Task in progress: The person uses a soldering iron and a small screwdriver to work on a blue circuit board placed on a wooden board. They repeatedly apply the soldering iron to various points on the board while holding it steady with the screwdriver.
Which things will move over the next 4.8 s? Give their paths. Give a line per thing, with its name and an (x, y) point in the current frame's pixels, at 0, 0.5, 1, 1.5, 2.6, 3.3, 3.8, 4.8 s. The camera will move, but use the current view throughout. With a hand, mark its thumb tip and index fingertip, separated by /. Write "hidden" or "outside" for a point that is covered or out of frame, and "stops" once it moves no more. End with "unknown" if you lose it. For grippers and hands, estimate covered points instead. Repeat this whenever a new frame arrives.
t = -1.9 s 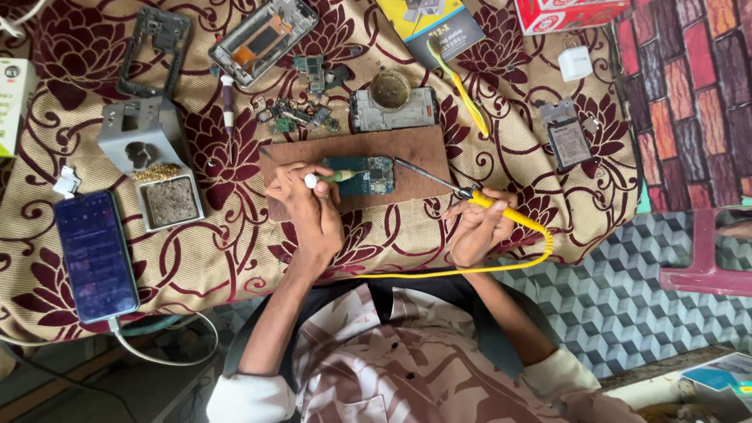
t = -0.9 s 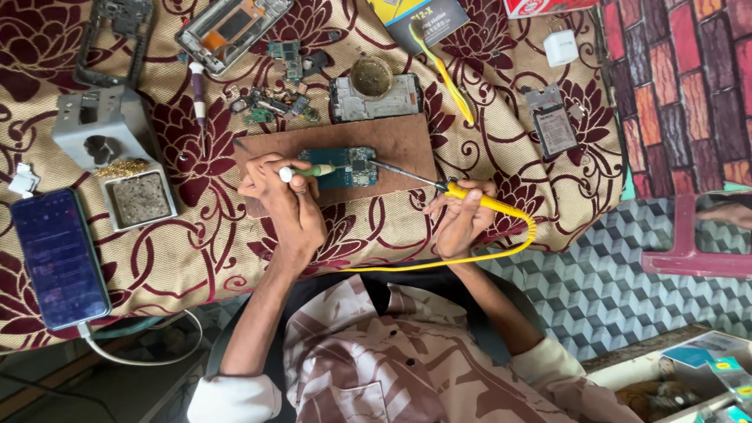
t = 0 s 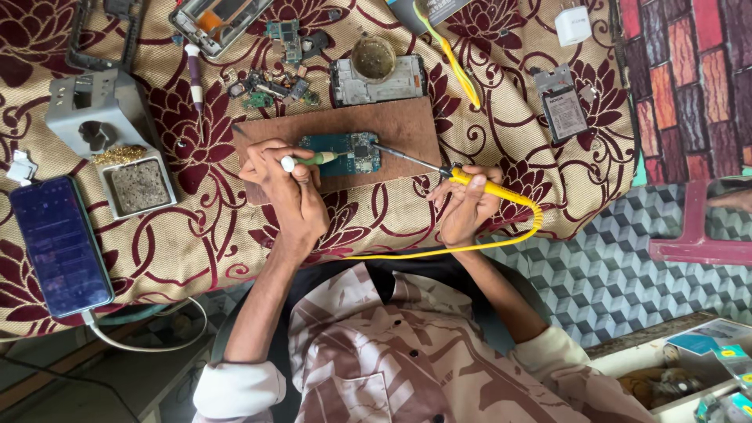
left hand: (301, 163)/(306, 153) (304, 163)/(307, 152) (301, 161)/(302, 153) (293, 158)/(298, 148) (292, 158)/(288, 137) (288, 154)/(294, 143) (291, 156)/(296, 149) (292, 158)/(291, 143)
right hand: (481, 177)/(468, 172) (481, 177)/(469, 173) (468, 181)/(460, 178) (481, 176)/(466, 170) (471, 185)/(456, 181) (476, 182)/(463, 171) (475, 183)/(461, 174) (482, 185)/(467, 176)

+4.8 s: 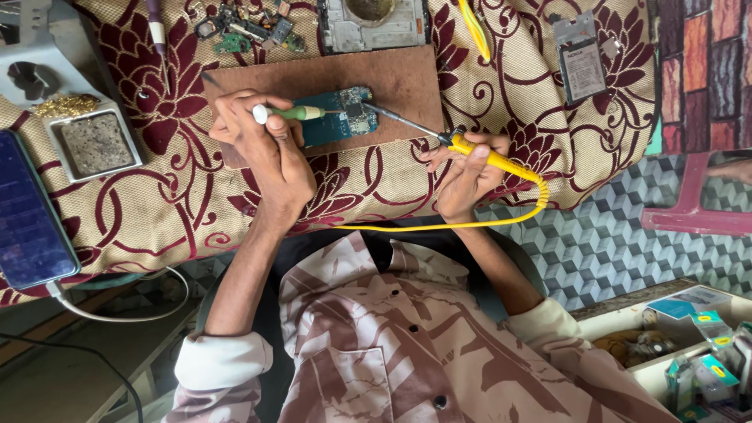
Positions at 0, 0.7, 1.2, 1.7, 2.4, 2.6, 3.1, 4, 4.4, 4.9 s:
left hand: (276, 115)/(276, 97) (274, 114)/(280, 99) (274, 113)/(280, 99) (272, 115)/(276, 97) (283, 107)/(280, 95) stops
right hand: (485, 150)/(469, 140) (485, 151)/(470, 138) (492, 150)/(475, 139) (482, 145)/(467, 137) (476, 148)/(467, 143) (481, 148)/(469, 143) (478, 144)/(463, 132) (475, 145)/(460, 129) (466, 139)/(454, 130) (478, 142)/(462, 127)

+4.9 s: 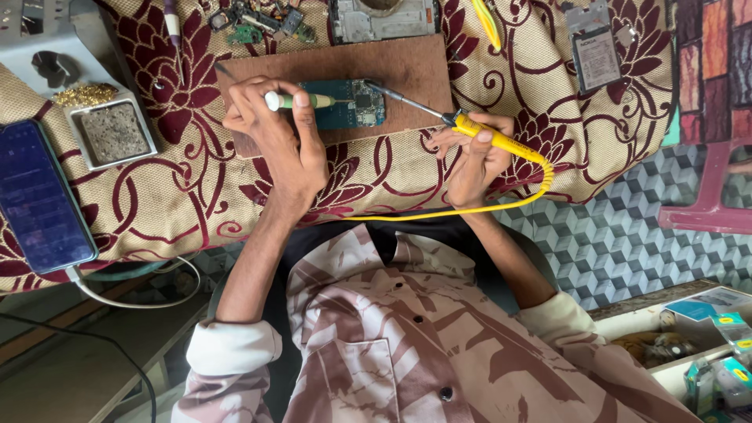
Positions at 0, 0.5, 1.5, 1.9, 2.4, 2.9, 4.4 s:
yellow soldering iron: (465, 125) (465, 141) (459, 141) (456, 144) (454, 144) (446, 151) (446, 151)
small green screwdriver: (304, 101) (303, 94) (261, 91) (251, 84) (257, 85) (299, 86) (262, 110)
blue circuit board: (342, 105) (333, 90) (331, 83) (331, 81) (329, 81) (348, 83) (351, 89)
left hand: (299, 97)/(289, 90) (303, 97)/(284, 84) (251, 94)/(244, 94) (241, 95)/(241, 91) (254, 87)/(244, 91) (288, 93)/(284, 84) (238, 118)/(244, 110)
right hand: (488, 134)/(472, 119) (487, 139)/(477, 134) (484, 141)/(469, 134) (477, 147)/(465, 137) (476, 145)/(463, 135) (464, 159)/(453, 143) (460, 158)/(453, 143)

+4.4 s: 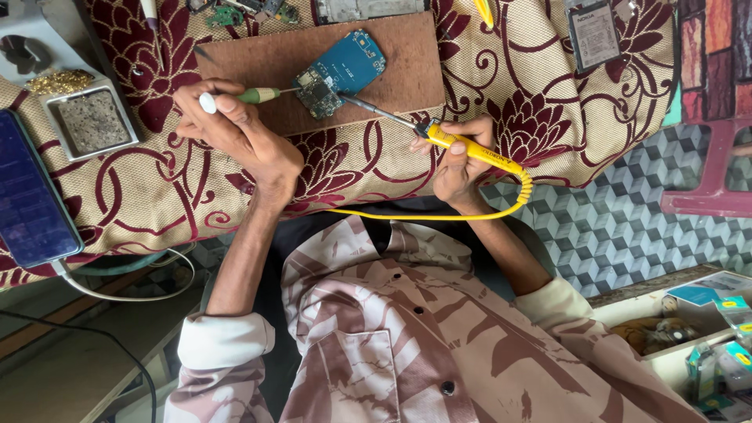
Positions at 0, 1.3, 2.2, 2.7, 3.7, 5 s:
yellow soldering iron: (441, 136) (447, 134) (459, 125) outside outside outside
small green screwdriver: (249, 96) (270, 79) (269, 68) (272, 71) stops
left hand: (223, 105)/(232, 98) (260, 82)/(258, 67) (243, 74)/(258, 51) (254, 76)/(263, 61) (260, 76)/(269, 61) (253, 72)/(265, 60)
right hand: (455, 143)/(448, 128) (463, 138)/(456, 125) (478, 127)/(467, 117) outside outside outside

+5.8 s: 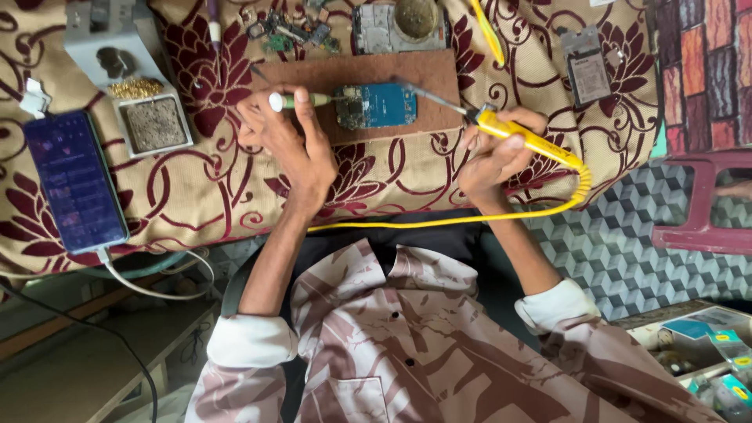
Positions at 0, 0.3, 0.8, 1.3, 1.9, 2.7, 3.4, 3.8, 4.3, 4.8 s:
yellow soldering iron: (491, 123) (477, 102) (465, 108) (462, 108) (460, 106) (457, 108) (438, 58) (461, 71) (466, 79) (466, 76)
small green screwdriver: (307, 100) (307, 106) (305, 112) (305, 109) (306, 106) (307, 105) (324, 108) (331, 110) (325, 100) (318, 98)
left hand: (301, 98)/(295, 97) (299, 102)/(295, 103) (299, 107)/(296, 107) (302, 107)/(296, 105) (302, 102)/(295, 102) (304, 104)/(296, 100) (316, 100)/(305, 105) (328, 104)/(316, 103) (322, 93)/(310, 93) (313, 90)/(302, 89)
right hand: (524, 135)/(507, 115) (511, 100)/(484, 94) (496, 106)/(469, 104) (495, 104)/(469, 104) (492, 103)/(468, 100) (483, 99)/(472, 103) (446, 40)/(451, 45) (482, 48)/(475, 55) (497, 61)/(481, 68) (496, 61)/(479, 65)

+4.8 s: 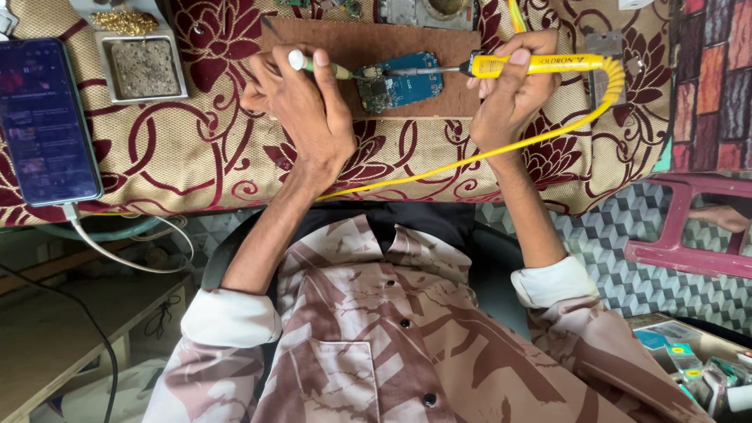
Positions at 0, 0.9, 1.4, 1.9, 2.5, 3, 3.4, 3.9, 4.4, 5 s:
yellow soldering iron: (486, 66) (485, 66) (482, 66) (469, 46) (468, 41) (464, 42) (441, 36) (452, 28) (456, 23) (484, 73)
small green screwdriver: (328, 68) (328, 68) (328, 66) (327, 68) (325, 73) (326, 75) (323, 66) (315, 57) (308, 40) (295, 43)
left hand: (324, 58)/(311, 57) (322, 59)/(311, 57) (322, 58)/(310, 59) (323, 61)/(315, 58) (319, 64)/(310, 59) (322, 68)/(315, 65) (315, 57)/(307, 54) (304, 44)/(293, 44) (300, 26)/(263, 4) (286, 44)/(262, 14)
right hand: (521, 53)/(500, 56) (520, 52)/(501, 57) (514, 49)/(497, 52) (487, 22)/(478, 33) (465, 34)/(489, 34) (465, 34)/(476, 44) (418, 40)/(436, 37) (438, 15)/(450, 23) (437, 33)/(443, 17) (497, 84)/(493, 65)

